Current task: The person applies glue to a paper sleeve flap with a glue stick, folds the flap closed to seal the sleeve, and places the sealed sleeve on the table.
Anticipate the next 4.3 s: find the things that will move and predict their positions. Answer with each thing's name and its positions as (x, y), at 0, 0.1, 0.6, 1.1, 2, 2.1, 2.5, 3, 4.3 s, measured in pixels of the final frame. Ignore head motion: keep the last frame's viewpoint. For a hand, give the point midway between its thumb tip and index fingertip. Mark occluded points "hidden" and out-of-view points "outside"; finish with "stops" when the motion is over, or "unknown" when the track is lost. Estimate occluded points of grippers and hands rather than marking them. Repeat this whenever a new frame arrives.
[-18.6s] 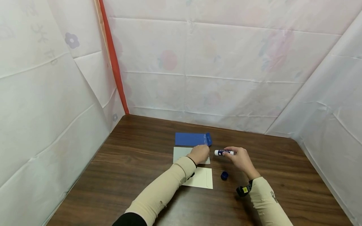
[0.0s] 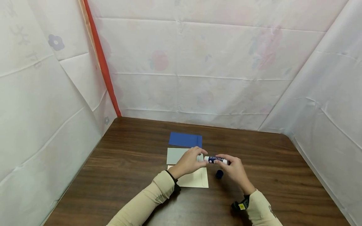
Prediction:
left hand: (203, 159) (205, 160) (206, 166) (207, 167) (205, 164) (205, 163) stops
right hand: (211, 160) (210, 161) (209, 164) (209, 165) (211, 167) (211, 169) stops

